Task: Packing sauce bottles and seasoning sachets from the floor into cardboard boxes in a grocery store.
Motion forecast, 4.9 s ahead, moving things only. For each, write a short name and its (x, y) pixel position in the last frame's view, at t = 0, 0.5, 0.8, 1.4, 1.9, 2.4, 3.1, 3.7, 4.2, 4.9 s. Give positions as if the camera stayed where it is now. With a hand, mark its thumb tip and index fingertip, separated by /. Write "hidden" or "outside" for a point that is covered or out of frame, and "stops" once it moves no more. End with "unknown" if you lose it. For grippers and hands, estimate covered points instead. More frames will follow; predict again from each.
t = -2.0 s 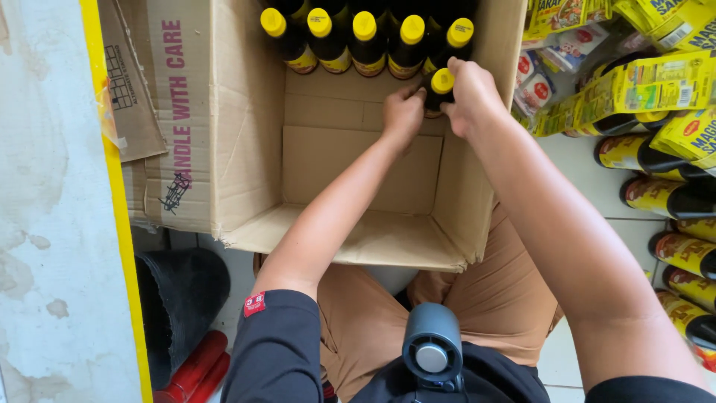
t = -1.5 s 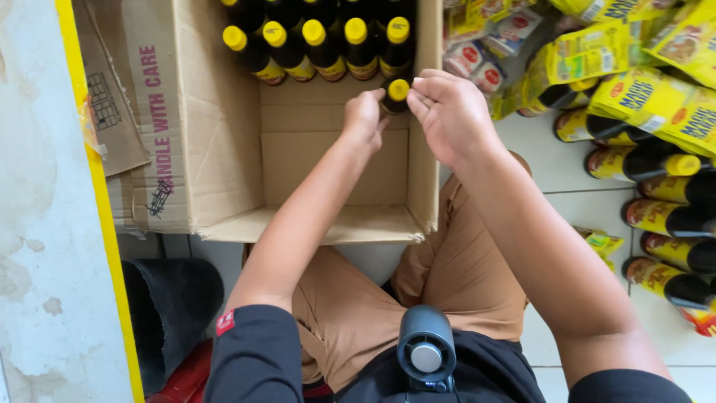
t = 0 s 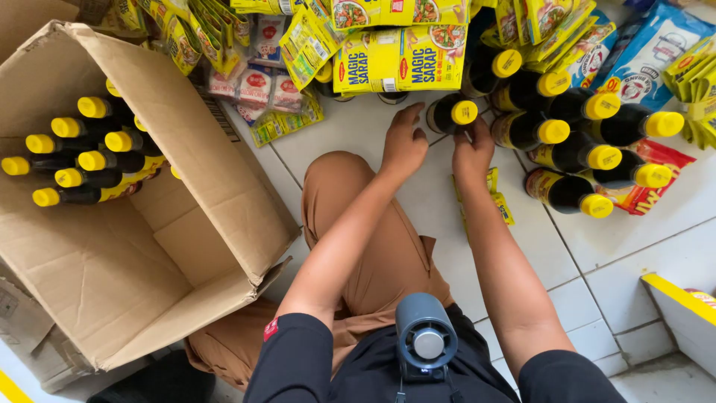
dark sauce bottle with yellow cap: (450, 114) (444, 131) (392, 142) (49, 187) (131, 155) (172, 139) (136, 155) stops
dark sauce bottle with yellow cap: (392, 96) (392, 96) (392, 96) (392, 96) (392, 96) (392, 96) (392, 96) (392, 96) (387, 69) (392, 84)
bundle of yellow Magic Sarap sachets: (399, 59) (399, 59) (399, 59) (399, 59) (399, 59) (399, 59) (399, 59) (399, 59) (386, 88) (388, 100)
left hand: (419, 135)/(424, 108) (418, 142)/(424, 118) (367, 164)/(365, 138) (54, 207)/(37, 181) (123, 151)/(136, 144) (164, 128)/(190, 135) (124, 137)/(137, 142) (319, 91)/(325, 87) (370, 103)/(373, 95) (362, 113)/(361, 98)
right hand: (458, 135)/(467, 110) (456, 148)/(453, 124) (418, 162)/(412, 154) (97, 197)/(73, 180) (132, 172)/(126, 146) (169, 154)/(173, 133) (113, 158)/(113, 133) (368, 112)/(368, 104) (391, 105)/(398, 93) (404, 118)/(407, 106)

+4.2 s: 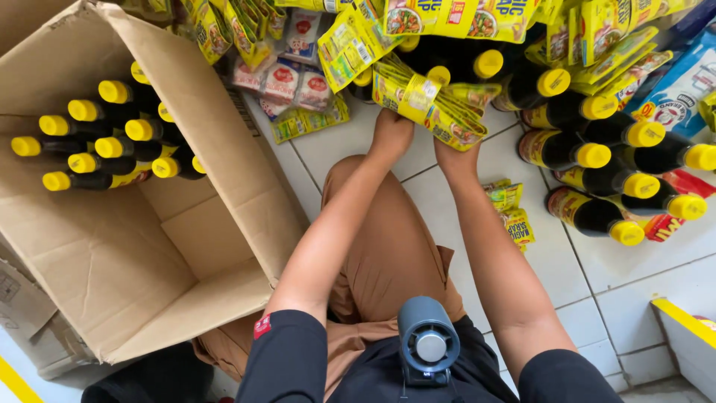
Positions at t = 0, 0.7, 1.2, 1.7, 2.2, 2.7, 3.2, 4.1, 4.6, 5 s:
dark sauce bottle with yellow cap: (434, 81) (438, 96) (430, 105) (426, 111) (376, 122) (46, 206) (138, 156) (177, 143) (155, 159) (155, 159)
bundle of yellow Magic Sarap sachets: (431, 101) (432, 113) (420, 181) stops
left hand: (411, 113)/(413, 104) (402, 123)/(402, 108) (400, 113)/(409, 100) (402, 96)/(406, 95) (350, 108)/(361, 131) (7, 214)/(56, 186) (122, 140)/(155, 162) (178, 133)/(197, 132) (140, 171)/(158, 160) (272, 90)/(286, 80)
right hand: (435, 119)/(443, 107) (444, 131)/(448, 119) (455, 139)/(457, 121) (435, 131)/(439, 108) (406, 139)/(394, 128) (114, 220)/(97, 203) (156, 171)/(154, 159) (172, 159)/(177, 150) (132, 190)/(126, 172) (301, 119)/(298, 99)

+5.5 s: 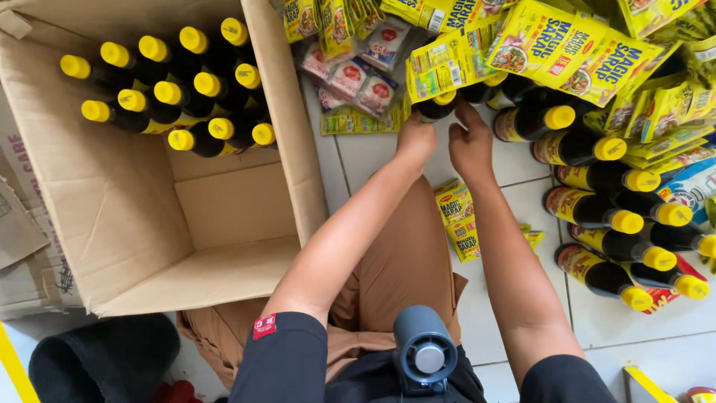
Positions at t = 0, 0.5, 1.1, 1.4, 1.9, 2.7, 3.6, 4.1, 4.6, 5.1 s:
dark sauce bottle with yellow cap: (436, 105) (437, 112) (402, 141) (222, 159) (108, 153) (185, 127) (153, 148) stops
dark sauce bottle with yellow cap: (481, 88) (481, 88) (481, 88) (481, 88) (481, 88) (481, 88) (481, 88) (481, 88) (466, 106) (471, 115)
left hand: (427, 129)/(427, 110) (419, 131)/(428, 108) (388, 155)/(404, 140) (215, 180)/(225, 152) (94, 146)/(124, 146) (178, 108)/(204, 119) (130, 128)/(100, 101) (437, 124)/(440, 110) (436, 106)/(435, 105) (450, 103)/(451, 115)
right hand: (456, 128)/(458, 99) (453, 125)/(455, 97) (431, 160)/(423, 122) (271, 178)/(239, 140) (123, 168)/(107, 134) (166, 143)/(178, 127) (207, 164)/(206, 145) (459, 144)/(463, 128) (466, 130)/(488, 95) (473, 137)/(477, 116)

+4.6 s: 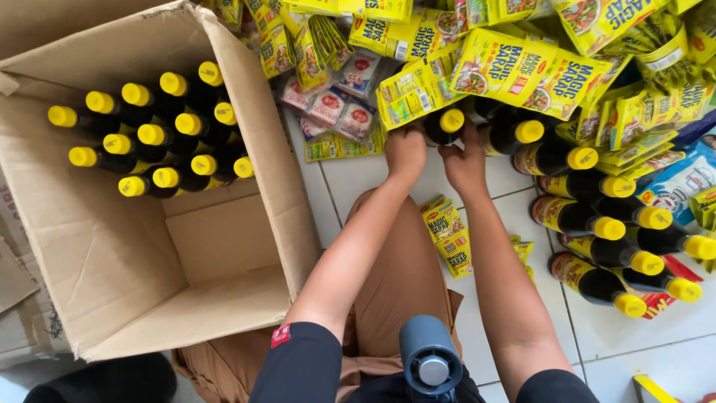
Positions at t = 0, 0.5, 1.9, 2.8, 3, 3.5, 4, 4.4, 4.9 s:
dark sauce bottle with yellow cap: (443, 124) (443, 135) (71, 208) (144, 187) (140, 192) (101, 207) stops
left hand: (415, 125)/(415, 124) (425, 123)/(428, 133) (92, 194)/(122, 182) (148, 178)/(175, 174) (149, 188)/(178, 185) (94, 205)/(117, 195) (337, 157)/(340, 145) (401, 146)/(399, 145) (394, 147)/(394, 132)
right hand: (445, 147)/(462, 113) (452, 154)/(453, 133) (107, 219)/(90, 196) (152, 193)/(149, 179) (137, 201)/(131, 178) (113, 202)/(116, 186) (377, 173)/(374, 161) (425, 137)/(422, 124) (424, 122)/(416, 115)

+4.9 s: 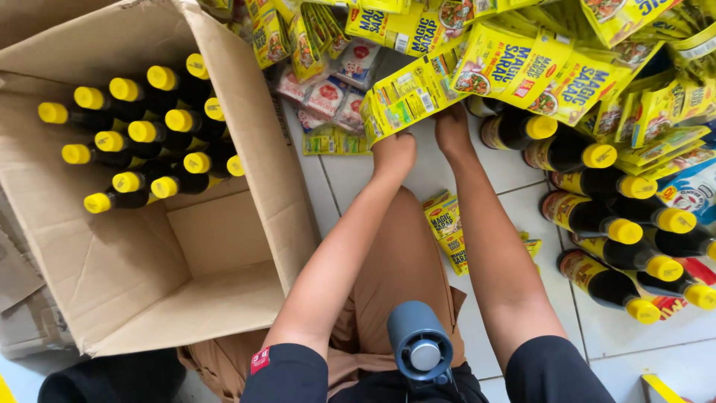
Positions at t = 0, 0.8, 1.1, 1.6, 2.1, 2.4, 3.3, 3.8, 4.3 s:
dark sauce bottle with yellow cap: hidden (425, 132) (406, 155) (143, 228) (233, 175) (257, 169) (230, 203) stops
dark sauce bottle with yellow cap: (516, 130) (516, 130) (516, 130) (516, 130) (516, 130) (516, 130) (516, 130) (516, 130) (494, 140)
left hand: (407, 131)/(407, 115) (405, 147)/(413, 140) (377, 174)/(389, 170) (97, 231)/(152, 262) (226, 159)/(251, 170) (241, 157)/(263, 163) (201, 190)/(208, 179) (438, 174)/(444, 153) (461, 153)/(478, 118)
right hand: (440, 104)/(432, 97) (454, 129)/(437, 129) (426, 168)/(412, 166) (159, 255)/(161, 220) (206, 202)/(227, 182) (242, 190)/(264, 172) (213, 201)/(221, 187) (494, 177)/(496, 173) (495, 167)/(522, 141)

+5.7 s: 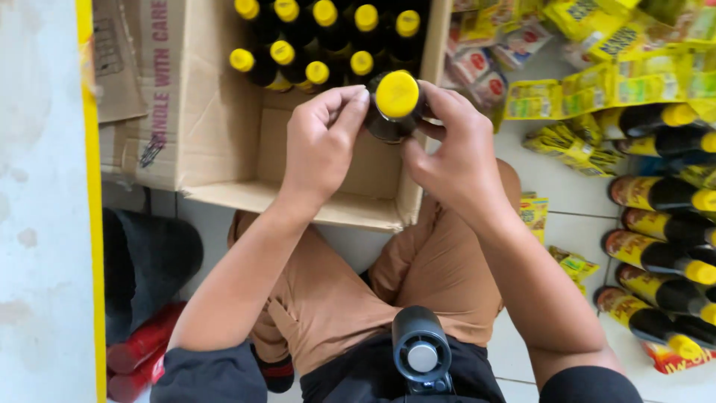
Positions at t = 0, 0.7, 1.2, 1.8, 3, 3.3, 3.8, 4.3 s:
dark sauce bottle with yellow cap: (394, 107) (362, 113) (357, 111) (357, 122) (357, 122) (357, 122) (357, 122) hidden
dark sauce bottle with yellow cap: (647, 119) (647, 119) (647, 119) (647, 119) (590, 149) (592, 151) (606, 148) (329, 101)
left hand: (365, 96)/(369, 88) (351, 73)/(357, 111) (343, 83)/(349, 114) (482, 92)/(475, 71) (551, 150)/(553, 136) (552, 152)/(562, 143) (543, 148)/(553, 135) (312, 115)/(325, 93)
right hand: (413, 135)/(417, 75) (351, 130)/(363, 104) (357, 125)/(369, 105) (497, 133)/(506, 117) (596, 166)/(601, 149) (598, 171)/(604, 149) (613, 175)/(614, 140) (343, 140)/(353, 89)

